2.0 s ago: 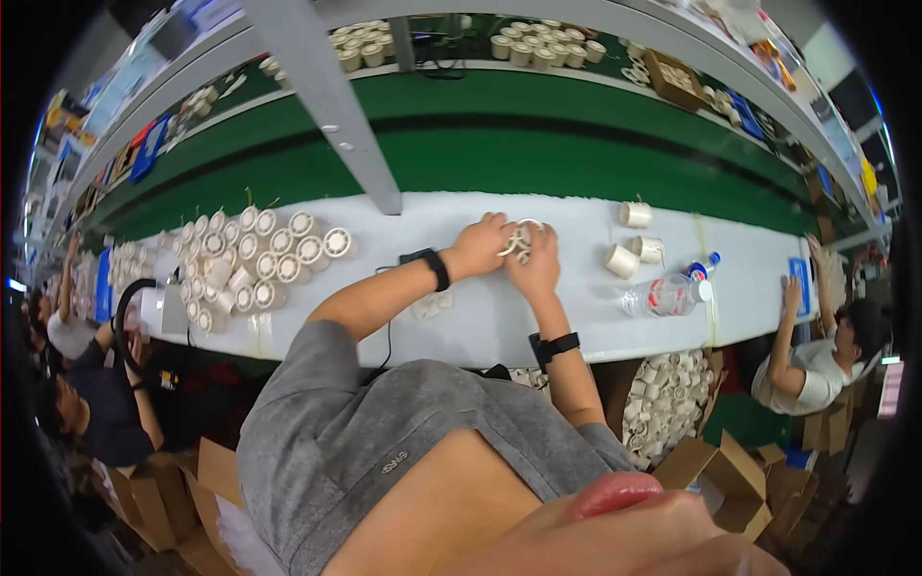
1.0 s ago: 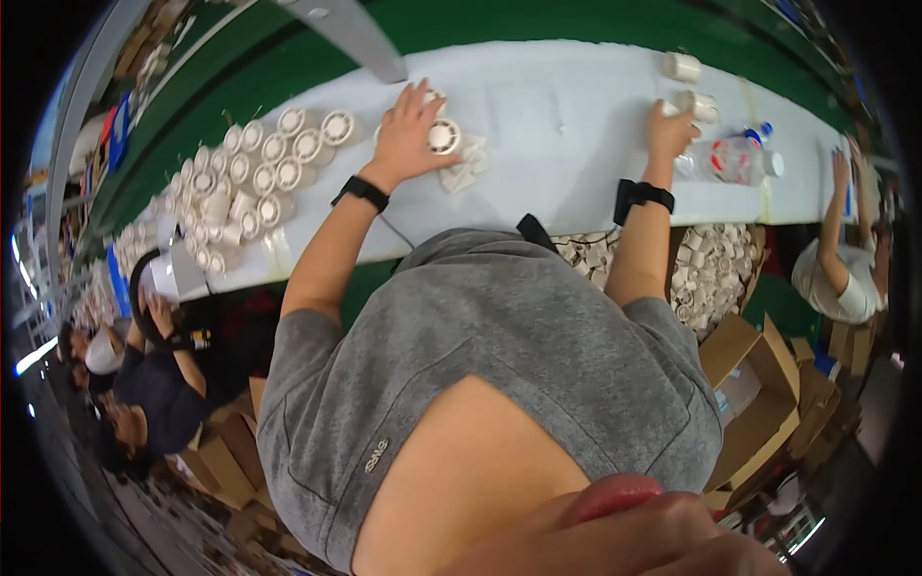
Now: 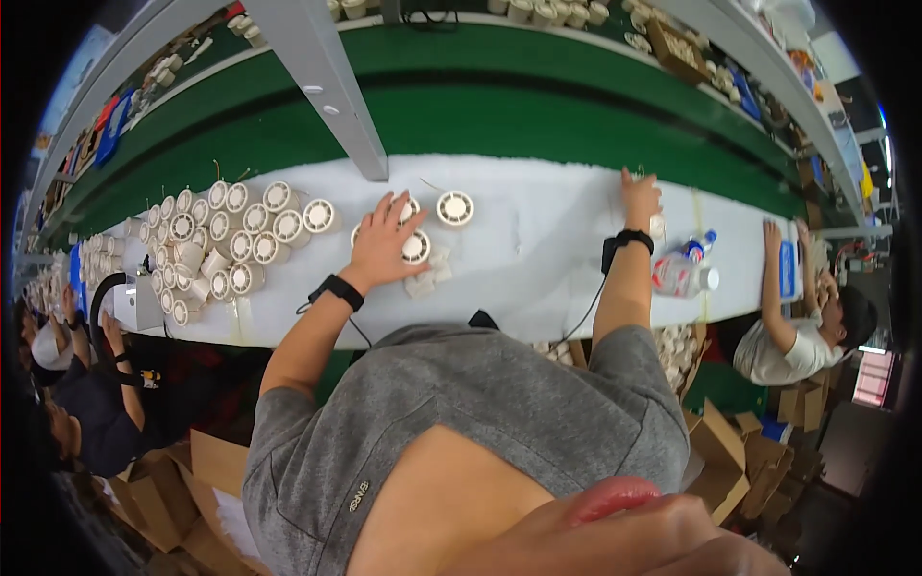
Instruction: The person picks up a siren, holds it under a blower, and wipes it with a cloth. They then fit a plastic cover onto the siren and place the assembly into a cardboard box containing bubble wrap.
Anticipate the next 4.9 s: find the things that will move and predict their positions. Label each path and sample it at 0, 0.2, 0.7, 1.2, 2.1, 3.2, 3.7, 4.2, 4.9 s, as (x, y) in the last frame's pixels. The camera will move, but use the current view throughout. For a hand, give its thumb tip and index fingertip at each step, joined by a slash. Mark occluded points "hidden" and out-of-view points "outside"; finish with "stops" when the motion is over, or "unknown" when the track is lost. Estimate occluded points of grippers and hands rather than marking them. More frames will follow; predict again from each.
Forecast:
white cylindrical siren: (634, 187) (608, 169) (485, 222) stops
white cylindrical siren: (655, 226) (655, 226) (655, 226) (655, 222) (516, 221) stops
right hand: (622, 169)/(654, 173) (594, 167)/(625, 162) (478, 239)/(492, 209) (638, 187)/(664, 197) (518, 229)/(519, 203) unknown

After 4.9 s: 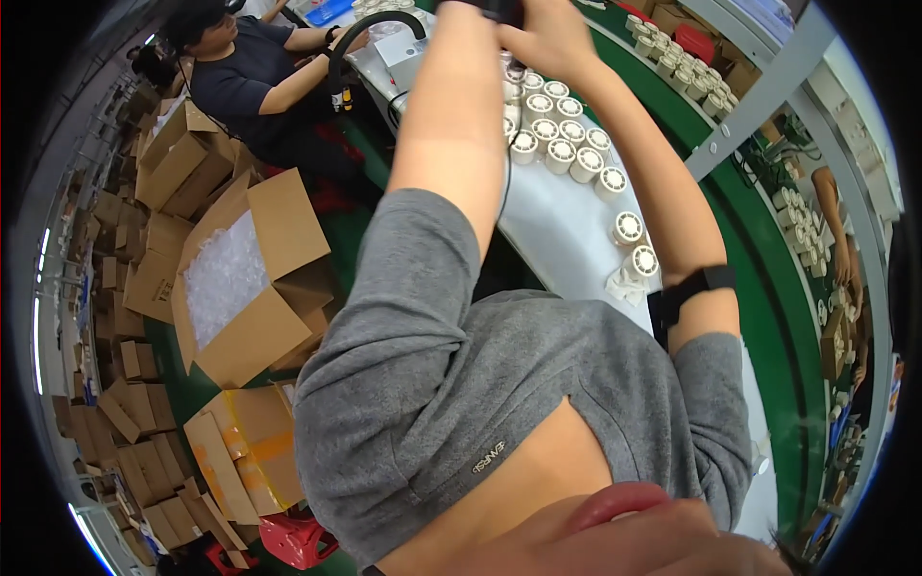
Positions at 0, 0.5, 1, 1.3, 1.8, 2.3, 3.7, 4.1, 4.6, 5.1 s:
bunch of white sirens: hidden hidden hidden hidden hidden (677, 75) (676, 82) (677, 83) (693, 103) (669, 104)
left hand: outside outside (636, 192)/(666, 160) (695, 334)/(740, 296) (537, 222)/(524, 217) (504, 252)/(506, 242) (500, 231)/(510, 222) (510, 227)/(509, 221) (519, 214)/(511, 212) (522, 207)/(513, 206)
right hand: (496, 24)/outside (420, 145)/(422, 92) unknown

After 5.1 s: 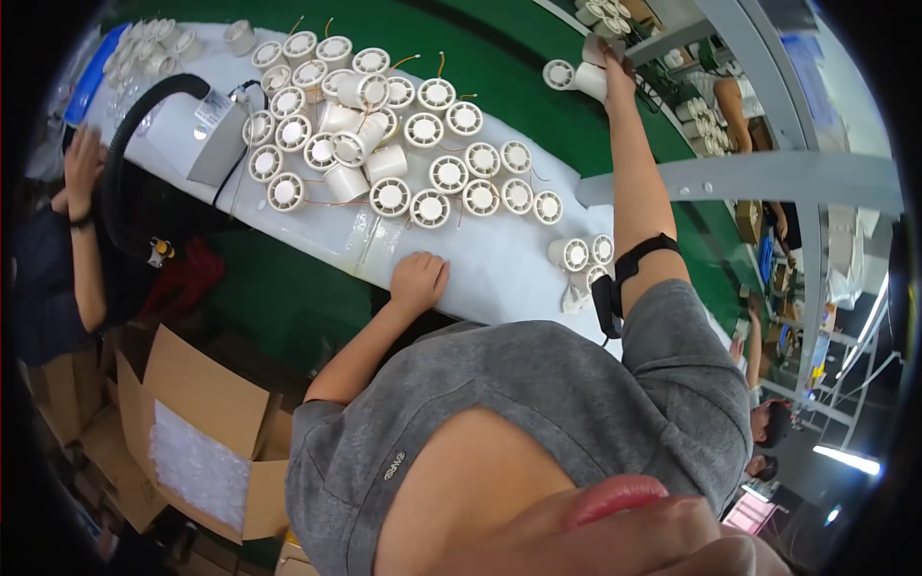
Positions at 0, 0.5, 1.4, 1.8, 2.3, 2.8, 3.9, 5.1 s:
bunch of white sirens: (585, 72) (622, 200) (658, 307) (667, 316) stops
left hand: (445, 266)/(436, 271) (519, 286)/(510, 284) (618, 304)/(613, 302) (670, 388)/(667, 372) (661, 437)/(662, 413) (661, 403)/(667, 382) (683, 407)/(685, 391) (715, 277)/(706, 268)
right hand: (596, 43)/(609, 49) (664, 193)/(646, 179) (640, 320)/(660, 295) (744, 286)/(742, 268) (769, 241)/(761, 234) (750, 253)/(742, 246) (685, 216)/(682, 212) (697, 201)/(689, 197)

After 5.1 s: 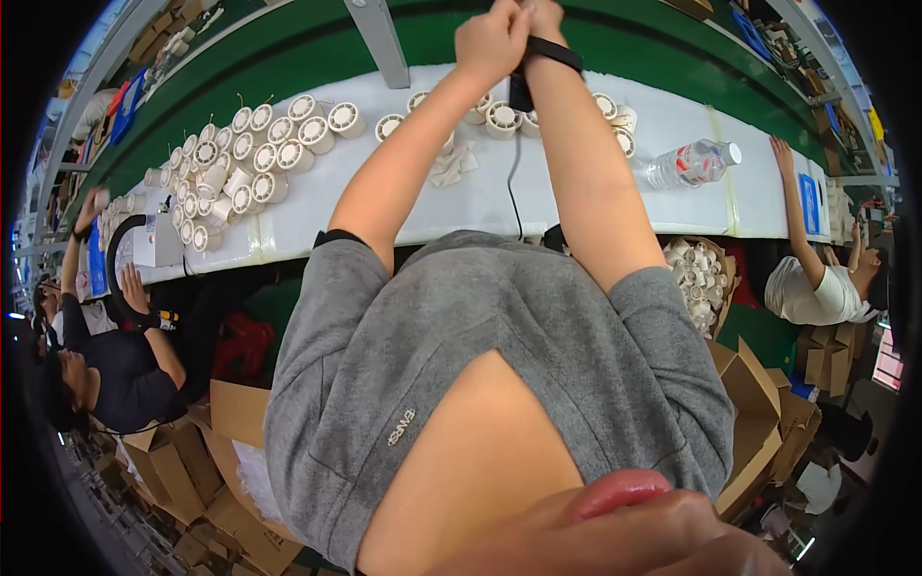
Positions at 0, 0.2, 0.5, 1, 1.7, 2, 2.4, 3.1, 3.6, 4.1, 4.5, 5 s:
left hand: (535, 18)/(520, 23) (519, 26)/(506, 26) (525, 49)/(513, 38) outside (420, 28)/(413, 33) (328, 55)/(321, 54) (267, 90)/(258, 94) (165, 159)/(174, 150) (180, 110)/(194, 92) (170, 126)/(187, 109) (258, 286)/(268, 277) (285, 283)/(298, 267)
right hand: outside outside outside (404, 113)/(397, 105) (306, 288)/(300, 295) (288, 325)/(290, 336) (267, 317)/(282, 336) (215, 211)/(236, 216) (239, 185)/(268, 190) (250, 212)/(235, 217) (142, 97)/(127, 96) outside

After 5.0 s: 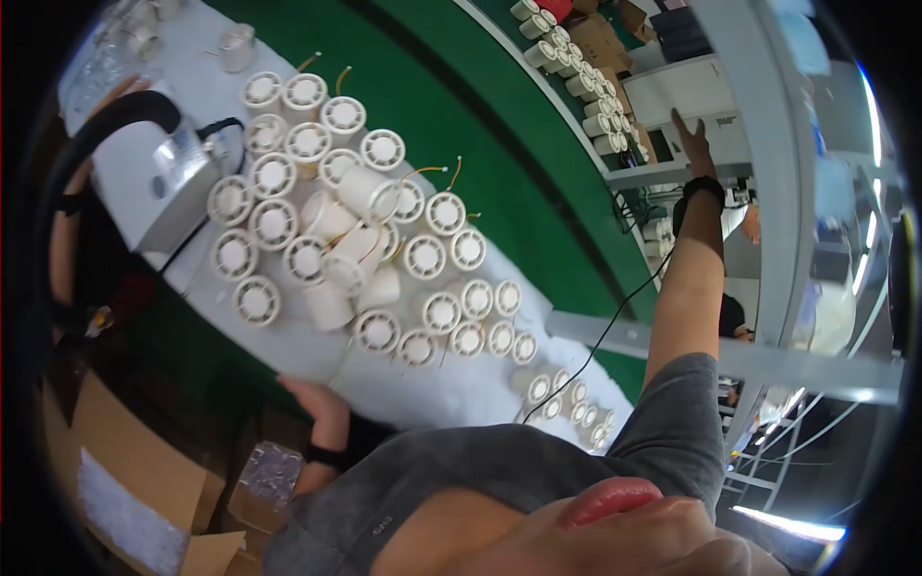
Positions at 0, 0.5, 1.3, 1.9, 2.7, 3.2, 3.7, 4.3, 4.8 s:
pair of white sirens: (609, 138) (609, 138) (606, 137) (597, 141) (601, 156) (592, 163) (593, 161) (593, 165) (581, 180)
left hand: (279, 372)/(292, 352) (255, 430)/(263, 416) (289, 446)/(307, 434) (286, 440)/(304, 431) (259, 399)/(267, 392) (263, 385)/(268, 380) (261, 393)/(270, 382) (262, 394)/(270, 381) (265, 376)/(277, 357)
right hand: (646, 124)/(673, 111) (608, 115)/(649, 124) (595, 121)/(620, 129) (588, 125)/(612, 128) (589, 143)/(619, 152) (580, 150)/(611, 161) (578, 146)/(604, 154) (588, 152)/(600, 157) (577, 164)/(586, 166)

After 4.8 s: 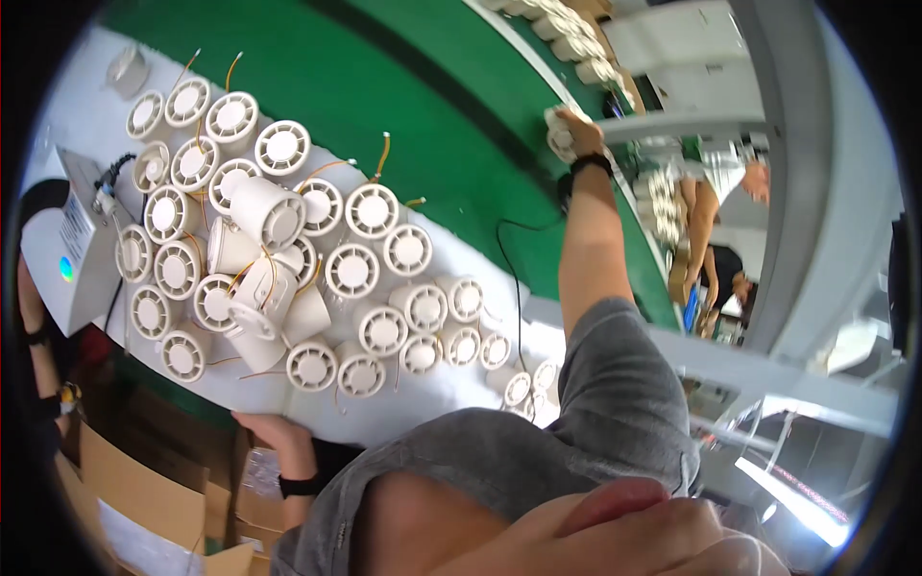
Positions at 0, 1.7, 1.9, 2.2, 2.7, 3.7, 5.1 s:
group of three white sirens: (529, 392) (529, 392) (529, 392) (529, 392) (529, 392) (511, 359) (446, 303)
pair of white sirens: (563, 132) (679, 460) (643, 432) (616, 411) (586, 372) stops
white cylindrical siren: hidden hidden (306, 85) (472, 124) (600, 338) (573, 343) (573, 343)
white cylindrical siren: (493, 350) (493, 350) (493, 350) (493, 350) (493, 350) (475, 319) (417, 278)
left hand: (229, 401)/(241, 375) (355, 108)/(340, 69) (332, 101)/(321, 63) (522, 115)/(477, 77) (603, 367)/(610, 338) (456, 335)/(494, 311) (339, 411)/(289, 392)
right hand: (557, 115)/(569, 117) (674, 460)/(684, 448) (653, 424)/(647, 415) (626, 395)/(622, 391) (579, 362)/(594, 354) (486, 376)/(503, 343) (465, 284)/(492, 253)

